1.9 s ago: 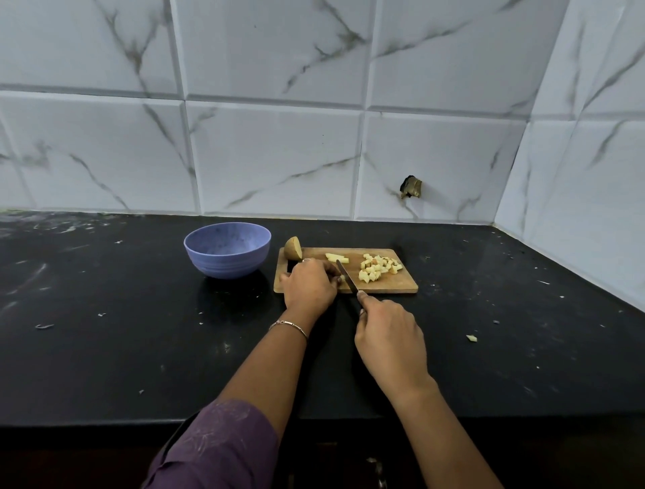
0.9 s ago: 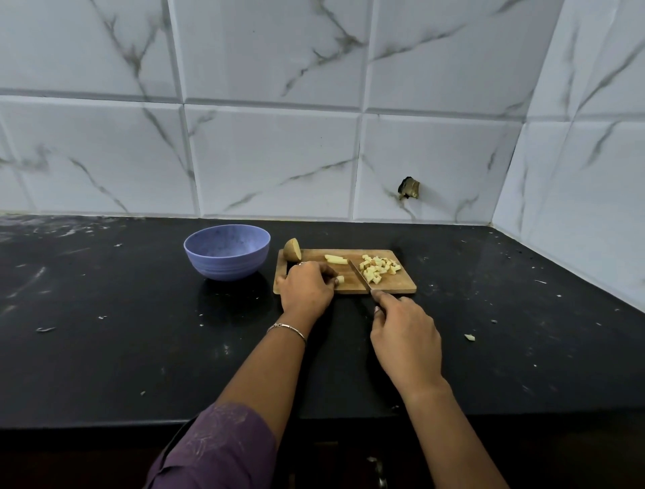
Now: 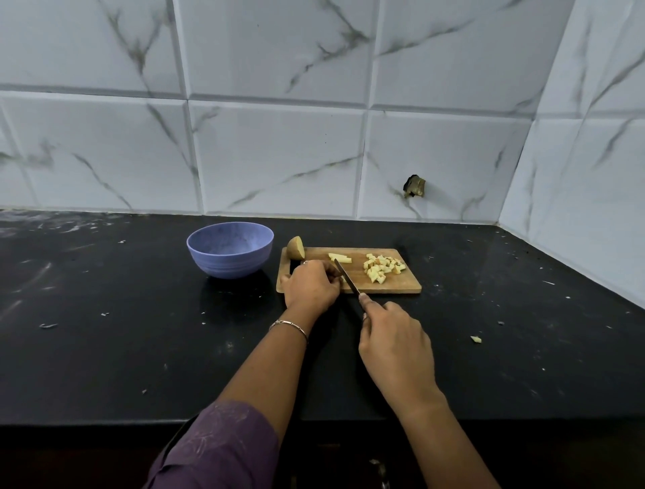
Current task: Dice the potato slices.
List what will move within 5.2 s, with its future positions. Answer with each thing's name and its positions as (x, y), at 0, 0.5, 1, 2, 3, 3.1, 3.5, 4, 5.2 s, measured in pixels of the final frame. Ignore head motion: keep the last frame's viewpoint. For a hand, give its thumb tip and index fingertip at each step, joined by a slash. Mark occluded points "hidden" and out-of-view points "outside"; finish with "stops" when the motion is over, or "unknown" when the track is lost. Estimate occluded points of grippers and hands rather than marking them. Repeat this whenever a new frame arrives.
kitchen knife with black handle: (350, 282) (357, 284) (348, 283) (350, 282) (377, 285) (383, 281) (396, 263) (400, 255) (384, 258)
left hand: (335, 275)/(337, 274) (338, 273)/(336, 274) (338, 279)/(336, 276) (337, 276)/(336, 280) (325, 269)/(324, 264) (326, 269)/(325, 261) (334, 271)/(335, 265) (338, 266)/(332, 253) (342, 259)/(346, 250)
right hand: (365, 306)/(363, 273) (370, 306)/(368, 273) (366, 303)/(364, 273) (369, 304)/(363, 275) (396, 295)/(388, 277) (404, 292)/(398, 274) (416, 270)/(408, 263) (419, 264)/(413, 257) (402, 267)/(400, 255)

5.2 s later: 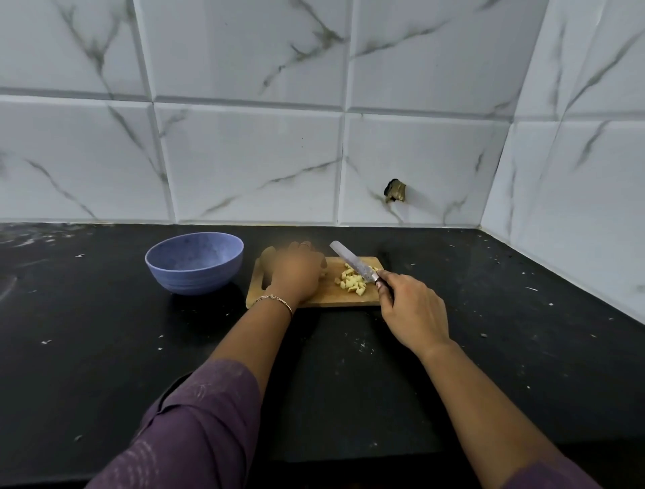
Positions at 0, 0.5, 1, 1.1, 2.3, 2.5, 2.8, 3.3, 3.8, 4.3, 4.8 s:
kitchen knife with black handle: (362, 268) (358, 269) (343, 275) (340, 278) (331, 295) (329, 296) (327, 296) (328, 293) (326, 296) (342, 292) (326, 296)
pale potato strip: hidden (320, 275) (313, 290) stops
left hand: (319, 269)/(324, 260) (312, 269)/(318, 259) (309, 287)/(309, 279) (304, 289)/(305, 280) (303, 287)/(300, 286) (303, 287)/(300, 285) (304, 287)/(302, 284) (307, 286)/(302, 283) (308, 286)/(304, 284) (308, 285)/(305, 285) (305, 287)/(300, 285)
right hand: (380, 278)/(379, 265) (378, 281)/(377, 268) (364, 291)/(363, 269) (361, 294)/(357, 269) (355, 311)/(342, 285) (353, 311)/(341, 284) (350, 311)/(337, 284) (352, 312)/(340, 281) (347, 312)/(337, 284) (365, 311)/(353, 279) (348, 314)/(338, 286)

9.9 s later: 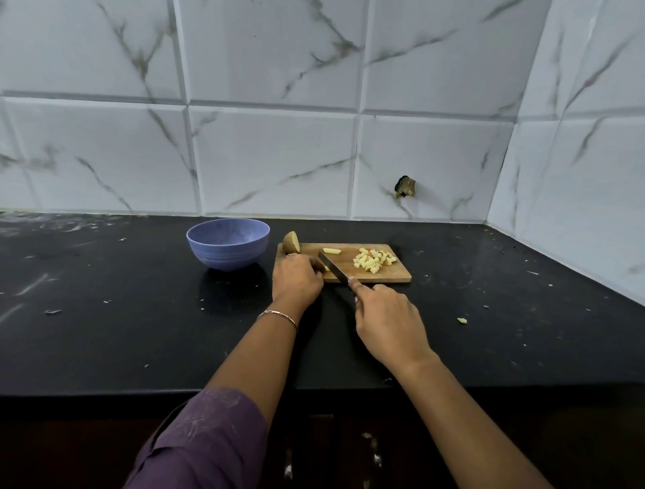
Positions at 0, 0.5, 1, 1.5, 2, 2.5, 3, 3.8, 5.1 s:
kitchen knife with black handle: (339, 273) (335, 274) (357, 270) (328, 273) (350, 271) (369, 263) (361, 246) (365, 243) (360, 251)
pale potato strip: (332, 251) (332, 251) (332, 251) (332, 251) (332, 251) (332, 251) (332, 251) (332, 250) (328, 265)
left hand: (316, 268)/(322, 264) (314, 265)/(325, 262) (317, 264)/(323, 262) (301, 267)/(302, 252) (314, 268)/(313, 259) (316, 268)/(314, 253) (353, 252)/(351, 237) (331, 248)/(320, 230) (321, 261)/(319, 262)
right hand: (357, 291)/(350, 262) (359, 297)/(343, 261) (374, 296)/(366, 261) (349, 288)/(341, 263) (370, 290)/(361, 262) (380, 279)/(372, 248) (378, 265)/(376, 246) (381, 261)/(379, 239) (374, 265)/(373, 250)

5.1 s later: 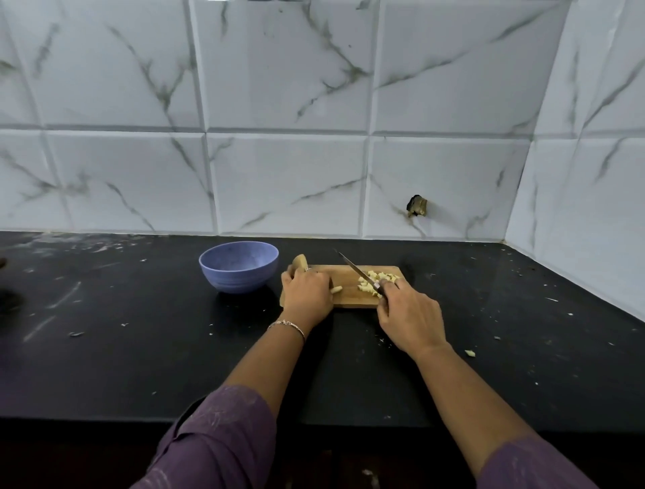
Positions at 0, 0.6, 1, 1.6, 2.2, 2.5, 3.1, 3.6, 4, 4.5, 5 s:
kitchen knife with black handle: (366, 277) (352, 289) (350, 288) (347, 293) (363, 285) (345, 287) (344, 292) (359, 287) (345, 286) (343, 291) (339, 292)
right hand: (380, 292)/(380, 276) (373, 305)/(363, 280) (370, 304)/(362, 280) (368, 305)/(356, 284) (385, 306)/(370, 278) (365, 304)/(355, 279) (362, 306)/(352, 284) (378, 305)/(365, 279) (361, 301)/(354, 276) (362, 304)/(353, 283) (361, 308)/(347, 285)

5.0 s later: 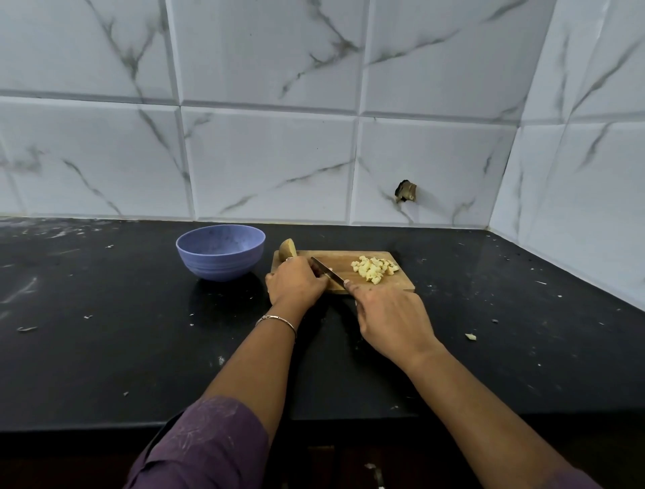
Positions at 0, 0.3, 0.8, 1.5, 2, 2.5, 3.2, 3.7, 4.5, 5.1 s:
kitchen knife with black handle: (334, 276) (336, 276) (354, 270) (337, 276) (334, 276) (356, 268) (331, 284) (358, 270) (369, 256) (368, 259)
left hand: (323, 270)/(317, 273) (324, 269)/(320, 271) (325, 269)/(322, 270) (321, 269)/(319, 269) (322, 268)/(318, 269) (324, 268)/(320, 269) (297, 259)/(295, 246) (311, 265)/(312, 257) (355, 265)/(359, 243) (330, 250)/(331, 220)
right hand: (358, 293)/(342, 268) (359, 295)/(342, 268) (370, 285)/(361, 260) (355, 288)/(346, 264) (354, 292)/(341, 265) (375, 288)/(363, 261) (354, 294)/(340, 269) (378, 282)/(366, 260) (386, 280)/(383, 256) (388, 276)/(382, 253)

